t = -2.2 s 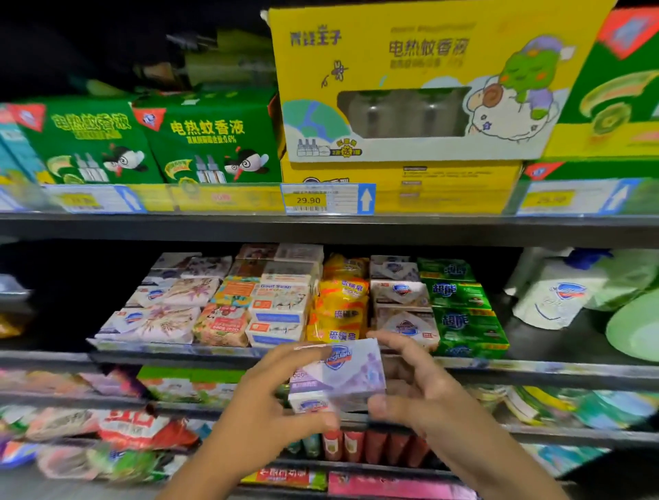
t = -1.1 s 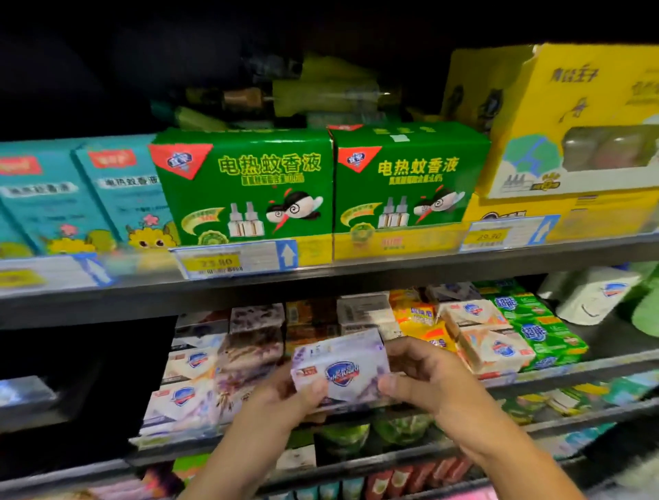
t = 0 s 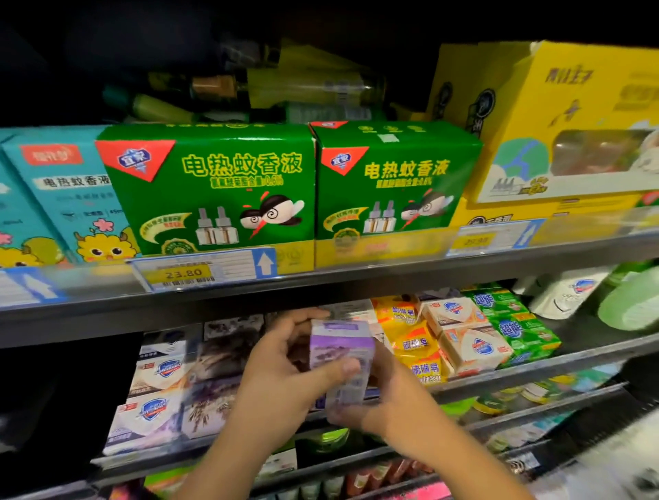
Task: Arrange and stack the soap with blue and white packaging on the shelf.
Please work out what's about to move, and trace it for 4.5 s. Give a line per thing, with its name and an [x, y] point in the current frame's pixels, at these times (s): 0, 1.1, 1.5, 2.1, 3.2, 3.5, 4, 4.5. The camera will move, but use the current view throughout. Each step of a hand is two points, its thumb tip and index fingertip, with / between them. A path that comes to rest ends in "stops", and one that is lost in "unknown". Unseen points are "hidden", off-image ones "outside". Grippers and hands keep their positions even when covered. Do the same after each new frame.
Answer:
purple and white Safeguard soap box: [341, 361] [303, 390] [326, 362] [600, 415] outside outside outside outside
left hand: [365, 376]/[329, 321] [282, 379]/[282, 365] [303, 408]/[316, 358] [522, 402]/[519, 380] outside outside outside outside
right hand: [329, 415]/[334, 349] [333, 350]/[319, 387] [351, 348]/[349, 335] [642, 459]/[648, 416] outside outside outside outside

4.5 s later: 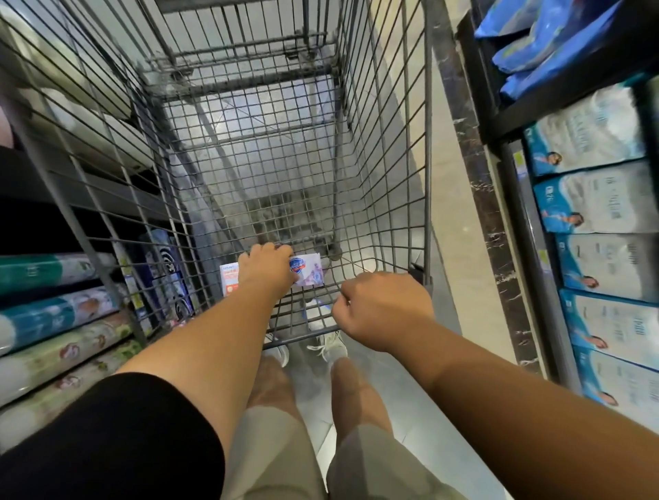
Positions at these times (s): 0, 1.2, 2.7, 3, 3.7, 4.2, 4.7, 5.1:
left hand: [298, 274]/[287, 254] outside unknown
right hand: [337, 293]/[354, 302] outside unknown

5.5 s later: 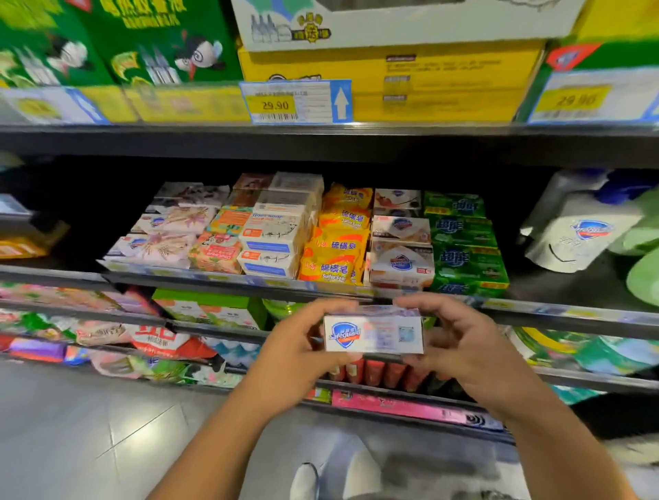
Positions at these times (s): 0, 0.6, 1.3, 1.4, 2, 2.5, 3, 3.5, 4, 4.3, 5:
purple and white Safeguard soap box: [374, 331] [420, 334] [356, 315] [334, 324] [174, 249] [149, 211] [169, 184] [167, 183] [169, 189] stops
left hand: [361, 357]/[360, 306] [446, 338]/[417, 285] [337, 297]/[337, 308] [322, 301]/[320, 316] [161, 263]/[171, 226] [133, 220]/[132, 199] [154, 195]/[162, 171] [174, 204]/[171, 178] [164, 210]/[168, 187] [149, 205]/[155, 205] [367, 253]/[362, 246]
right hand: [401, 366]/[396, 306] [389, 388]/[397, 323] [371, 304]/[370, 305] [358, 302]/[356, 318] [179, 239]/[183, 223] [159, 203]/[169, 194] [158, 228]/[159, 213] [156, 232]/[164, 216] [155, 229]/[161, 214] [159, 210]/[165, 207] [400, 248]/[412, 213]

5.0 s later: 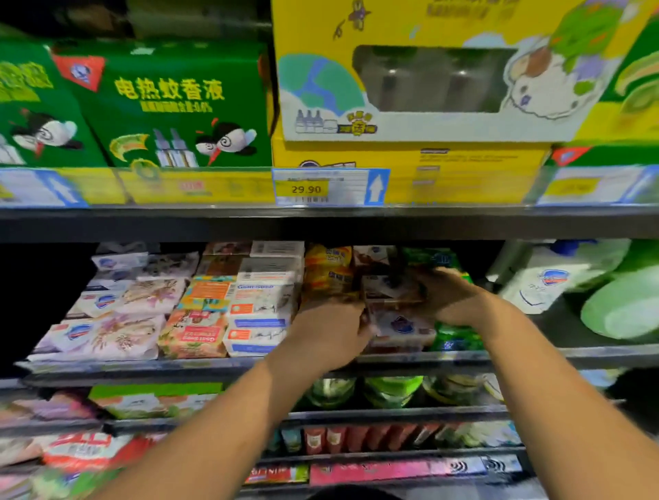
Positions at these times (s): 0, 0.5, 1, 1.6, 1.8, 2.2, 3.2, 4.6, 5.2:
orange and white Safeguard soap box: [391, 289] [393, 285] [409, 338] [460, 355] [458, 362] [440, 348] [442, 345] [367, 321] [155, 295]
left hand: [374, 321]/[363, 311] [390, 328]/[366, 318] [384, 357]/[404, 324] [467, 395]/[456, 333] [431, 385]/[437, 333] [431, 382]/[411, 312] [432, 351]/[394, 296] [340, 358]/[337, 302] [176, 321]/[173, 273]
right hand: [398, 309]/[400, 271] [400, 289]/[407, 265] [431, 330]/[418, 317] [478, 348]/[475, 327] [513, 386]/[466, 337] [463, 347]/[465, 315] [443, 385]/[446, 322] [381, 300]/[368, 292] [191, 313]/[197, 269]

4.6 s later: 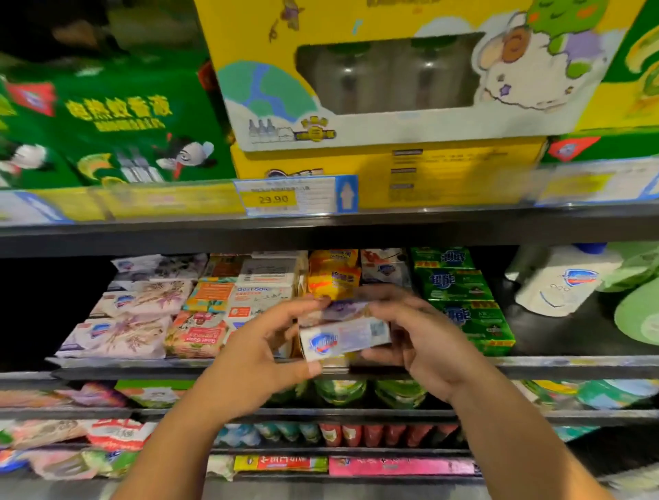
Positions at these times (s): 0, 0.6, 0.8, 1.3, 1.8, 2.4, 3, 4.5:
orange and white Safeguard soap box: [344, 331] [116, 304] [69, 292] [91, 272] [86, 272] [74, 270] [74, 270] hidden
orange and white Safeguard soap box: [407, 323] [407, 323] [407, 323] [407, 323] [407, 323] [407, 323] hidden [429, 349]
left hand: [318, 367]/[320, 308] [164, 327]/[163, 279] [121, 313]/[111, 275] [107, 284]/[128, 254] [105, 286]/[118, 279] [101, 288]/[116, 278] [232, 284]/[241, 289] [427, 355]/[408, 321]
right hand: [366, 306]/[354, 297] [178, 319]/[186, 275] [130, 295]/[151, 273] [121, 323]/[142, 292] [112, 319]/[148, 281] [121, 319]/[143, 281] [327, 311]/[337, 292] [470, 362]/[460, 324]

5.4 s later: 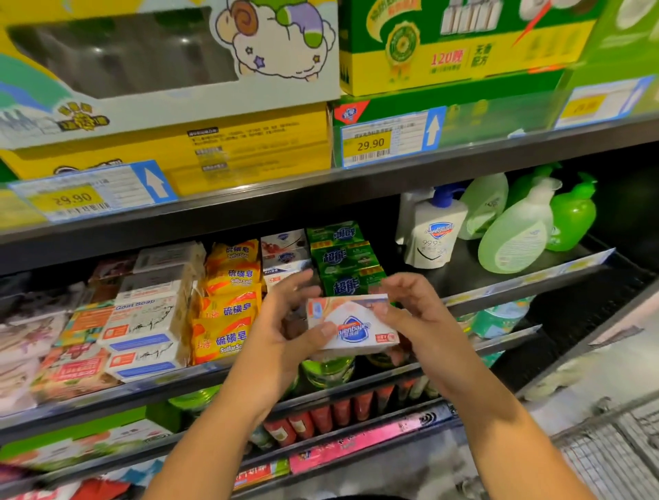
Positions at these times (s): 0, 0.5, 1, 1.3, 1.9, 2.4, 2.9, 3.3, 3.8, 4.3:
orange and white Safeguard soap box: [352, 324] [348, 296] [381, 295] [383, 317] [355, 330] [347, 339] [282, 298] [83, 312] outside outside
left hand: [339, 332]/[321, 280] [335, 328]/[322, 296] [366, 314]/[358, 285] [394, 331]/[374, 268] [366, 380]/[357, 331] [323, 325]/[330, 335] [265, 328]/[267, 288] [120, 356]/[116, 285] outside outside
right hand: [373, 306]/[378, 289] [373, 333]/[365, 292] [390, 324]/[394, 280] [350, 370]/[345, 319] [344, 347]/[352, 279] [363, 313]/[355, 336] [331, 251]/[299, 304] [169, 291]/[168, 291] [24, 319]/[40, 306] [3, 347]/[58, 302]

